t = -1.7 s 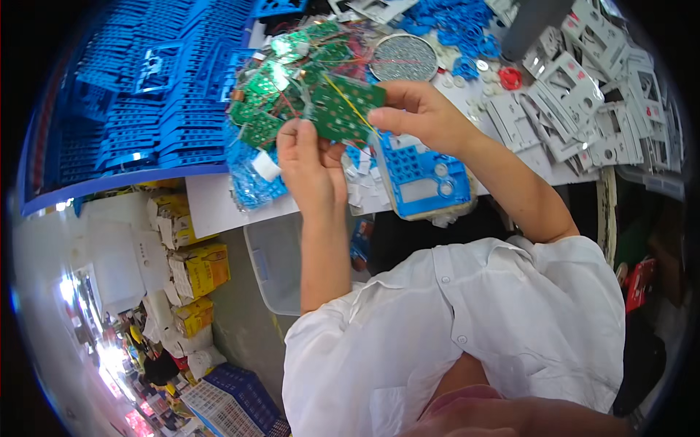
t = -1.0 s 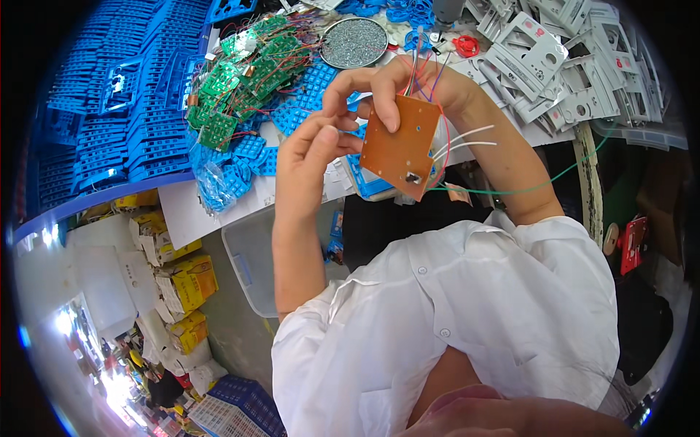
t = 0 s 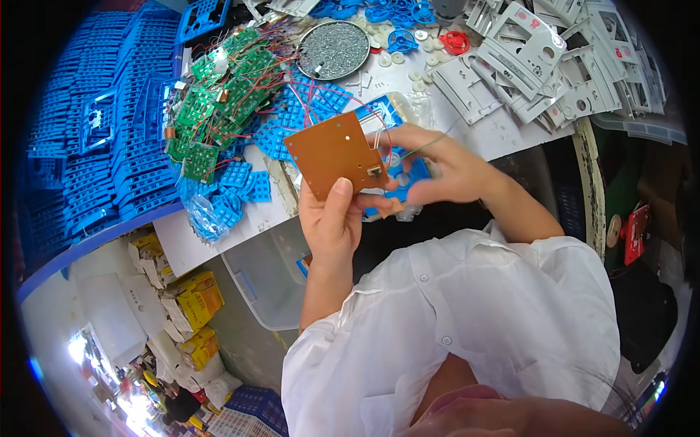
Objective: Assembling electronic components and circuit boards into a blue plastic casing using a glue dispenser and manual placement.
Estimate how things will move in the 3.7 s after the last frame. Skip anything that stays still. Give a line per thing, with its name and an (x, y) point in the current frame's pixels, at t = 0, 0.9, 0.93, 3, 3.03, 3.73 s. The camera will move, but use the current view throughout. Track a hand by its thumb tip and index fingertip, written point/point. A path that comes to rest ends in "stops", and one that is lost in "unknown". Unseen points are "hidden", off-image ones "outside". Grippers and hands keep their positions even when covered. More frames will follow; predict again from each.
green and brown circuit board with wires: (335, 155) (439, 220) (437, 220) (354, 160) (353, 162) (348, 161)
left hand: (343, 180)/(340, 140) (423, 235)/(427, 215) (426, 238)/(430, 219) (380, 260)/(371, 205) (380, 260)/(372, 206) (367, 247)/(356, 205)
right hand: (396, 188)/(371, 154) (472, 232)/(466, 200) (463, 236)/(456, 206) (365, 155)/(353, 132) (365, 156)/(353, 133) (360, 155)/(350, 137)

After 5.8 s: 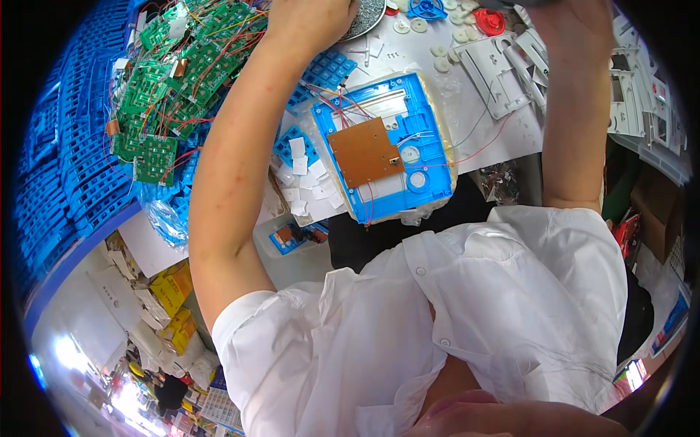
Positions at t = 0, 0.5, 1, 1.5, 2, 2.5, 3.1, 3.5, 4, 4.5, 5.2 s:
gray electric screwdriver: (525, 3) (484, 12) (600, 191) (574, 155) (503, 160) (488, 199) (561, 166) (558, 83) (511, 80) (527, 97) (437, 80)
left hand: (351, 2)/(339, 5) outside (378, 180)/(377, 178) (380, 178)/(379, 179) (355, 173)/(351, 169) (361, 171)/(357, 164) (389, 173)/(382, 167) (331, 10)/(327, 13) outside/(335, 7) (364, 151)/(362, 146) (365, 176)/(352, 171)

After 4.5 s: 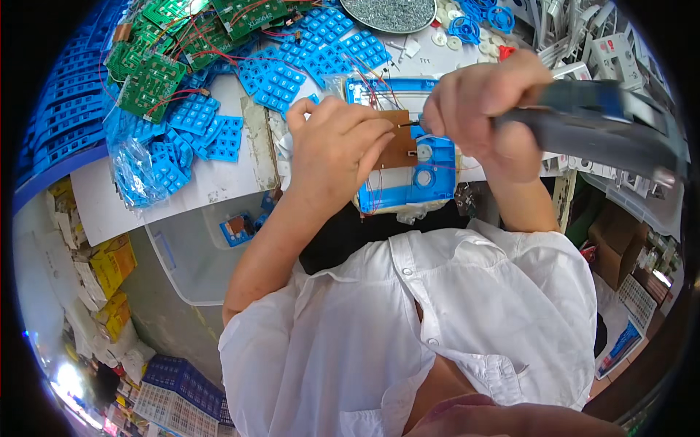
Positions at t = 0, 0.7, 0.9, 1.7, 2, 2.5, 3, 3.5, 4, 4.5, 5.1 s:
gray electric screwdriver: (574, 122) (518, 90) (502, 97) (571, 76) hidden hidden hidden hidden hidden hidden hidden
left hand: (384, 138)/(386, 131) (373, 164)/(364, 155) (373, 161)/(365, 153) (397, 194)/(398, 184) (392, 208)/(397, 200) (385, 190)/(378, 178) (386, 183)/(381, 174) (391, 173)/(394, 168) (385, 174)/(385, 170) (380, 171)/(383, 169) (382, 172)/(389, 166)
right hand: (500, 149)/(484, 102) (393, 125)/(401, 100) (351, 132)/(378, 113) (492, 133)/(506, 100) (460, 184)/(464, 156) (409, 186)/(409, 177) (412, 184)/(400, 174) (411, 167)/(412, 160) (416, 165)/(416, 159) stops

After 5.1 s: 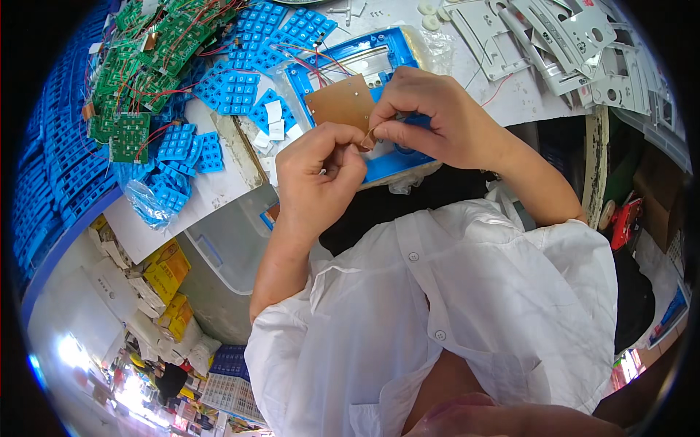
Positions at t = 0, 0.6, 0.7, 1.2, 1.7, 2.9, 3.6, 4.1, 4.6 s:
left hand: (355, 148)/(359, 140) (361, 148)/(359, 142) (361, 148)/(359, 143) (369, 144)/(369, 139) (372, 143)/(371, 135) (381, 150)/(374, 156) (349, 160)/(342, 162) (353, 159)/(343, 162) (345, 159)/(336, 157)
right hand: (388, 132)/(387, 128) (386, 131)/(385, 124) (386, 130)/(385, 125) (388, 135)/(384, 123) (398, 142)/(397, 133) (404, 164)/(395, 160) (391, 180)/(377, 164) (382, 183)/(372, 156) (382, 182)/(369, 155)

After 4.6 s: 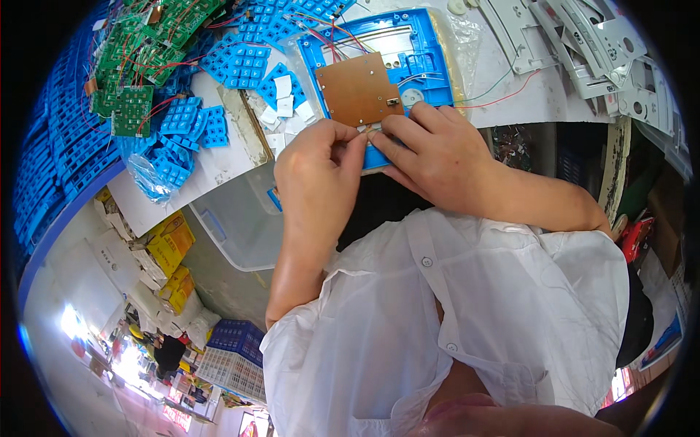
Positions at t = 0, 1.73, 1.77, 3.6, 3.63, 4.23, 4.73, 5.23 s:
left hand: (356, 141)/(347, 138) (342, 132)/(344, 134) (346, 132)/(345, 132) (372, 163)/(374, 140) (371, 163)/(374, 141) (392, 173)/(411, 156) (415, 169)/(437, 150) (376, 114)/(379, 106)
right hand: (394, 168)/(382, 139) (395, 174)/(366, 127) (395, 174)/(367, 127) (447, 159)/(452, 151) (447, 158)/(451, 151) (442, 153)/(439, 142) (450, 150)/(439, 138) (421, 73)/(418, 55)

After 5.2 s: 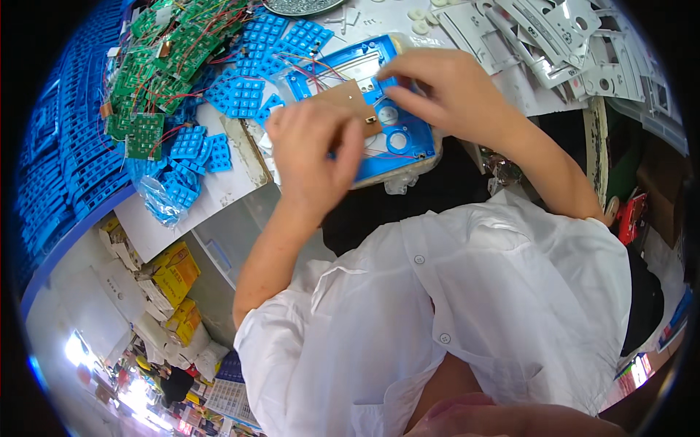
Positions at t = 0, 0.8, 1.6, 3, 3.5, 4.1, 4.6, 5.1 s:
left hand: (358, 132)/(359, 124) (339, 106)/(343, 77) (347, 134)/(347, 110) (321, 76)/(309, 80) (321, 72)/(310, 80) (321, 83)/(312, 84) (291, 63)/(282, 63) (352, 88)/(363, 75)
right hand: (392, 92)/(388, 77) (350, 105)/(347, 92) (296, 52)/(299, 47) (381, 93)/(380, 93) (376, 86)/(379, 75) (390, 107)/(376, 89) (394, 110)/(375, 90) (394, 112)/(375, 90)

